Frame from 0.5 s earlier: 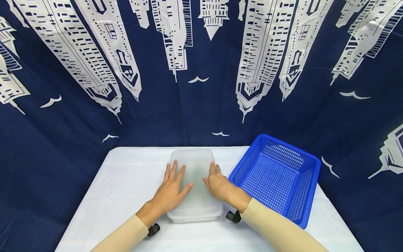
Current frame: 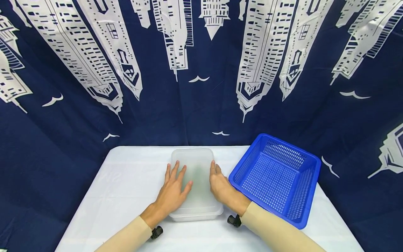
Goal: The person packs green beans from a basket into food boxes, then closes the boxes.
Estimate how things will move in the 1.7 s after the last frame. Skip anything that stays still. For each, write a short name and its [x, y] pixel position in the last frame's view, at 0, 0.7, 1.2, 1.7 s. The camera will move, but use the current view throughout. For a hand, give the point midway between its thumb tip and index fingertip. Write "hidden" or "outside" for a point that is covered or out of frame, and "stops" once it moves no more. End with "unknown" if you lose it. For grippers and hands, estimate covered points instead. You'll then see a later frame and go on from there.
left hand: [192, 175] [195, 183] stops
right hand: [218, 171] [211, 181] stops

